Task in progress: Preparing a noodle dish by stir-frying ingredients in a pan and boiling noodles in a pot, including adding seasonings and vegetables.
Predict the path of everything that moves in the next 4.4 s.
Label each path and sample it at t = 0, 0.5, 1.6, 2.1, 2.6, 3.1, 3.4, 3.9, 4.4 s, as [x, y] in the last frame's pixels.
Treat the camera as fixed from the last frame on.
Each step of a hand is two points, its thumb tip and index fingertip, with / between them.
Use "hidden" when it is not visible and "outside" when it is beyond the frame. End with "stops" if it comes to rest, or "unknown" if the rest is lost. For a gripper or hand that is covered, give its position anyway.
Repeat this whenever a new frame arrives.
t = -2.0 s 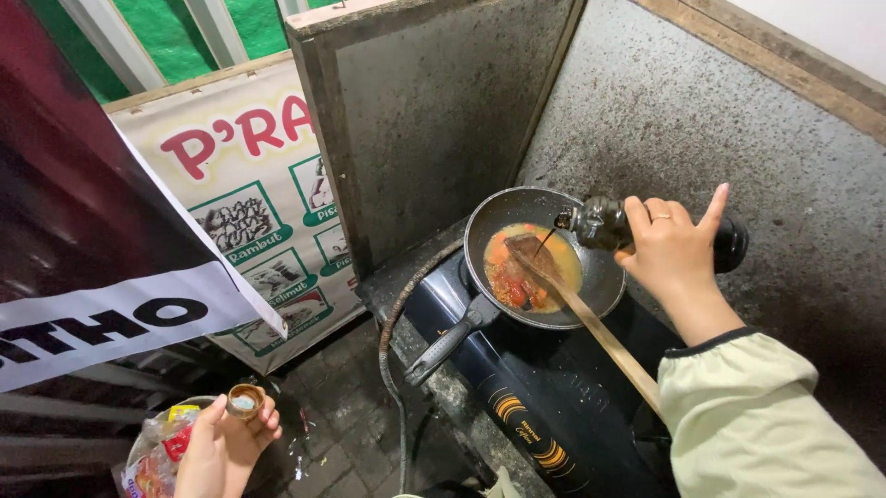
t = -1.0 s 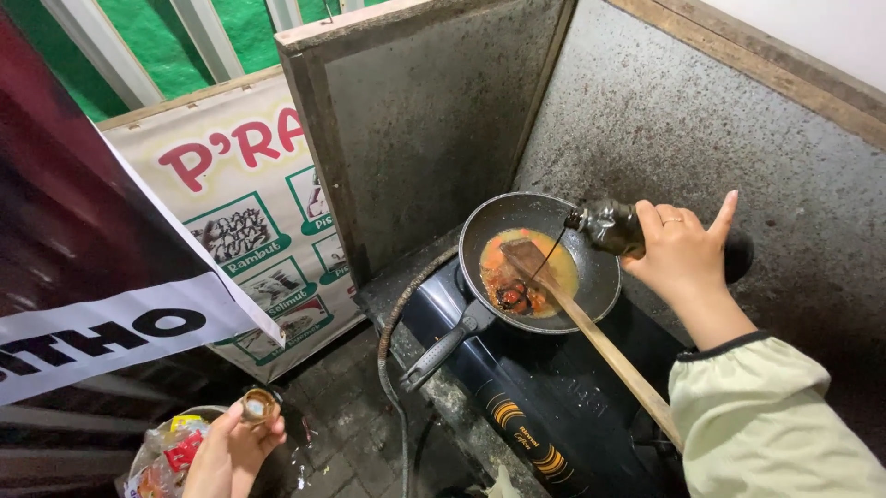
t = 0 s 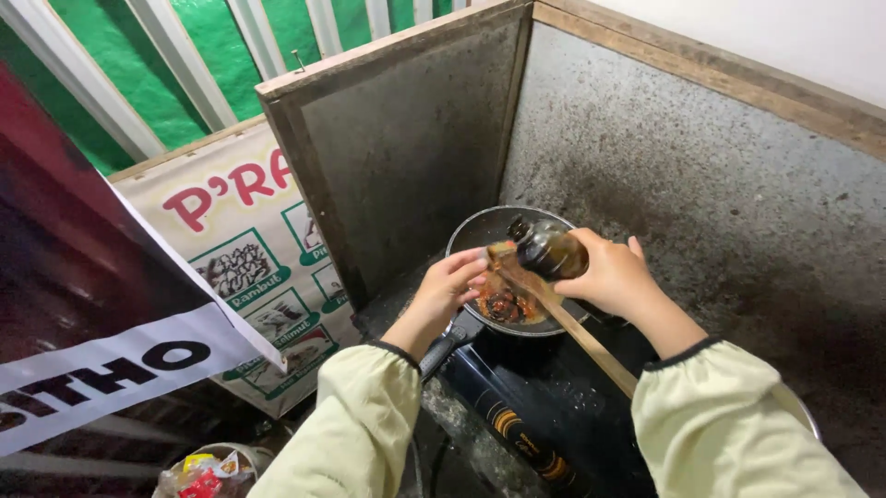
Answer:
dark sauce bottle: [570, 263] [627, 398] outside hidden hidden hidden hidden hidden hidden
small brown bottle cap: [498, 255] [546, 344] hidden hidden hidden hidden hidden hidden hidden
long wooden spatula: [576, 329] [576, 329] [576, 329] [576, 329] [576, 329] [570, 323] [637, 339] [659, 322] [630, 305]
left hand: [486, 263]/[482, 253] [549, 348]/[547, 331] outside outside [394, 404]/[396, 396] [432, 372]/[439, 383] [416, 361]/[417, 363] [443, 377]/[423, 337] [429, 381]/[426, 342]
right hand: [547, 292]/[567, 240] [592, 425]/[618, 364] outside outside outside [593, 362]/[592, 329] [655, 360]/[635, 334] [666, 330]/[651, 318] [622, 315]/[615, 302]

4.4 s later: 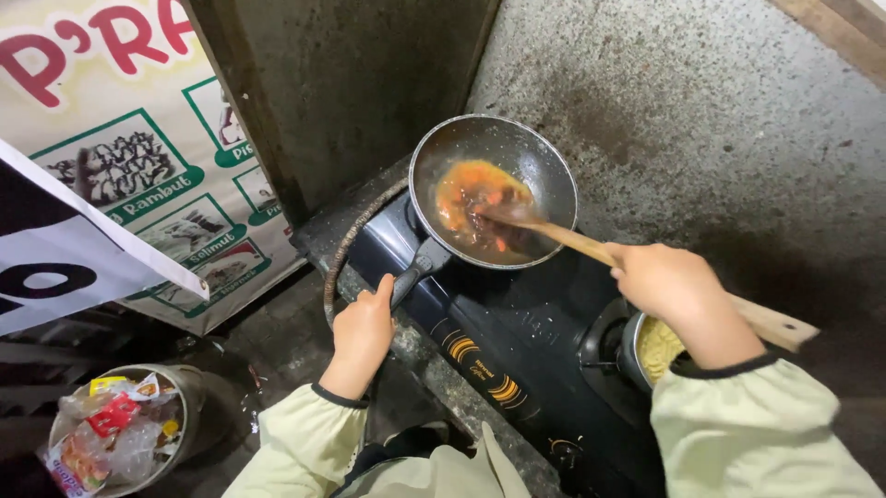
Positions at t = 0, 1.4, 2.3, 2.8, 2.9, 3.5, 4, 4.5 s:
long wooden spatula: [623, 260] [641, 238] [608, 232] [592, 240] [584, 252] [640, 279] [645, 269] [567, 272]
left hand: [388, 323]/[386, 281] [376, 319]/[387, 281] [387, 320]/[386, 282] [382, 311]/[387, 281] [381, 309]/[387, 282] [370, 311]/[387, 279] [381, 310]/[387, 279] [392, 317]/[386, 278]
right hand: [615, 270]/[605, 253] [633, 245]/[621, 249] [595, 235]/[595, 229] [585, 245]/[581, 231] [581, 259]/[579, 246] [632, 285]/[608, 267] [623, 271]/[627, 272] [564, 285]/[560, 267]

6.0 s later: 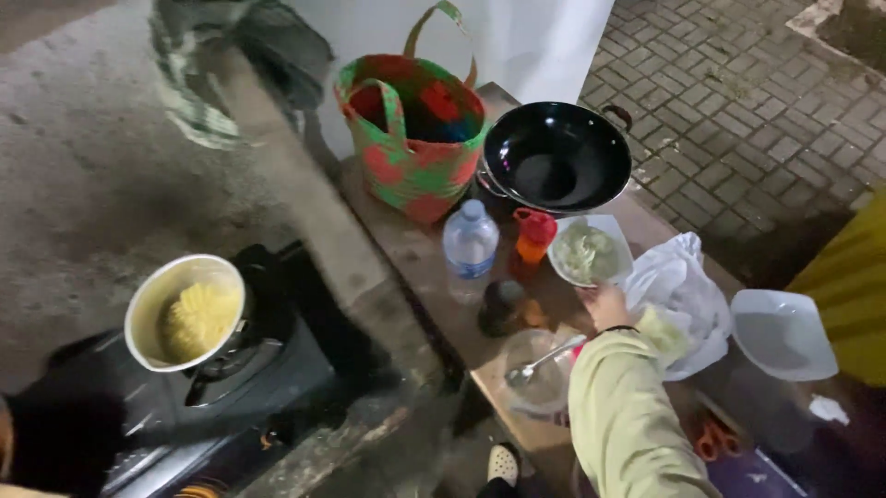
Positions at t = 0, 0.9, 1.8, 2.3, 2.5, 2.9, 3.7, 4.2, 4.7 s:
white square bowl: [590, 250] [614, 263] [516, 417] outside outside outside outside outside outside
handful of shredded cabbage: [587, 253] [610, 264] [511, 418] outside outside outside outside outside outside
right hand: [588, 276]/[585, 279] [631, 301]/[639, 289] [590, 436]/[587, 427] outside/[421, 429] outside outside outside outside outside

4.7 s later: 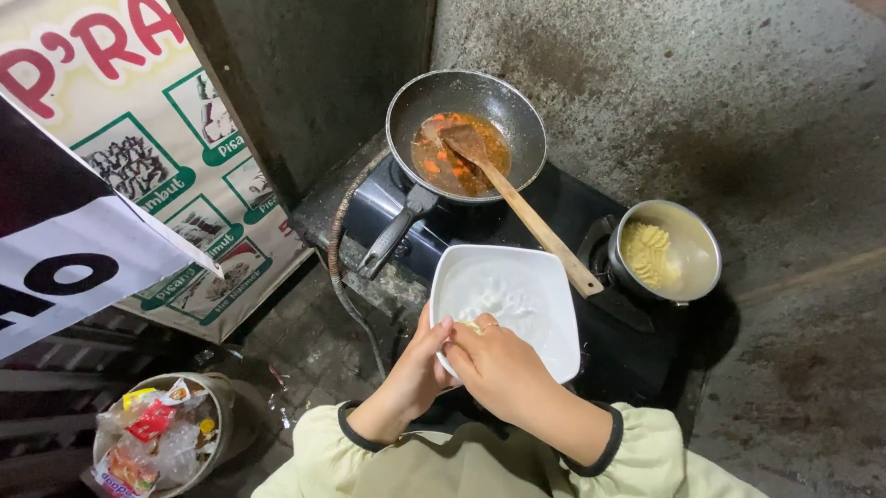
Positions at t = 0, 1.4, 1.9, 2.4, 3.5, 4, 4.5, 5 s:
white square bowl: [504, 315] [433, 222] [366, 210] [378, 220] [395, 291] [408, 309] [379, 306] [412, 318]
handful of shredded cabbage: [473, 335] [492, 106] [461, 140] [454, 155] stops
left hand: [450, 315]/[455, 289] [387, 245]/[382, 228] [326, 251]/[322, 254] [338, 261]/[330, 257] [364, 313]/[357, 276] [368, 324]/[364, 288] [341, 324]/[333, 294] [360, 332]/[356, 293]
right hand: [450, 339]/[448, 354] [473, 89]/[476, 107] [441, 109]/[467, 108] [486, 138]/[481, 126] [376, 325]/[383, 316] [422, 332]/[426, 335] [488, 98]/[476, 76] [535, 127]/[521, 106]

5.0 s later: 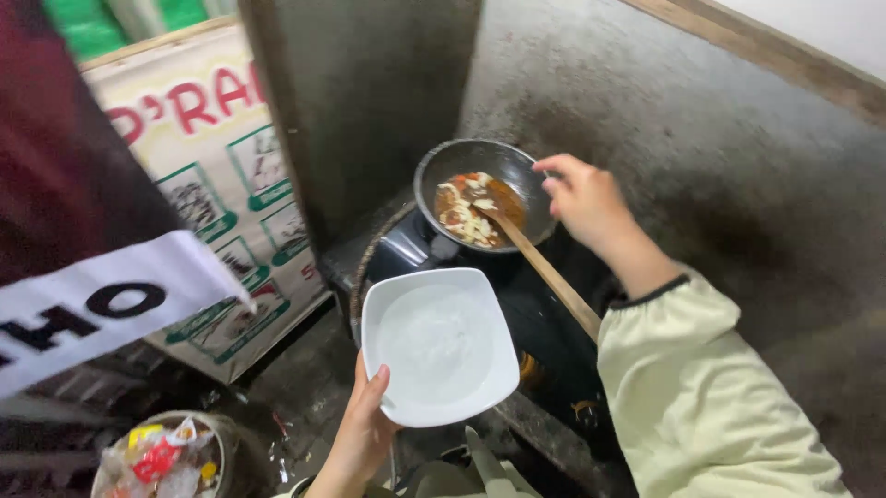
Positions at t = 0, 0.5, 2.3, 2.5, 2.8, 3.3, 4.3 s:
long wooden spatula: [545, 271] [545, 271] [545, 271] [545, 271] [545, 271] [545, 271] [588, 243]
white square bowl: [438, 346] [571, 453] outside outside outside hidden hidden
left hand: [386, 361]/[380, 328] [469, 423]/[475, 393] unknown
right hand: [546, 188]/[535, 170] [602, 489]/[601, 448] outside outside outside [624, 393]/[625, 365] [591, 255]/[584, 236]

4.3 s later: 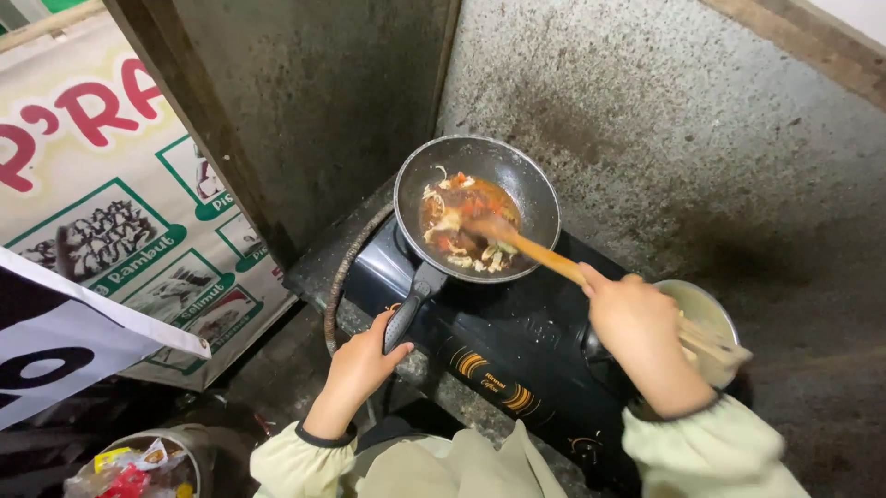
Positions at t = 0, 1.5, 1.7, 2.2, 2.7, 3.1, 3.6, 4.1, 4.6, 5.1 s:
long wooden spatula: [588, 279] [596, 283] [633, 294] [622, 265] [591, 251] [593, 253] [586, 250] [596, 252] [596, 253] [607, 268]
left hand: [410, 348]/[394, 312] [409, 349]/[391, 313] [409, 349]/[389, 314] [403, 363]/[397, 338] [390, 322]/[386, 325] [376, 323]/[372, 313] [403, 357]/[399, 309] stops
right hand: [592, 295]/[584, 269] [590, 280]/[578, 268] [626, 294]/[609, 284] [627, 265]/[616, 247] [597, 259]/[583, 250] [595, 258]/[587, 256] [587, 265]/[576, 248] [596, 262]/[585, 250] [598, 250]/[584, 239] [597, 264]/[582, 260]

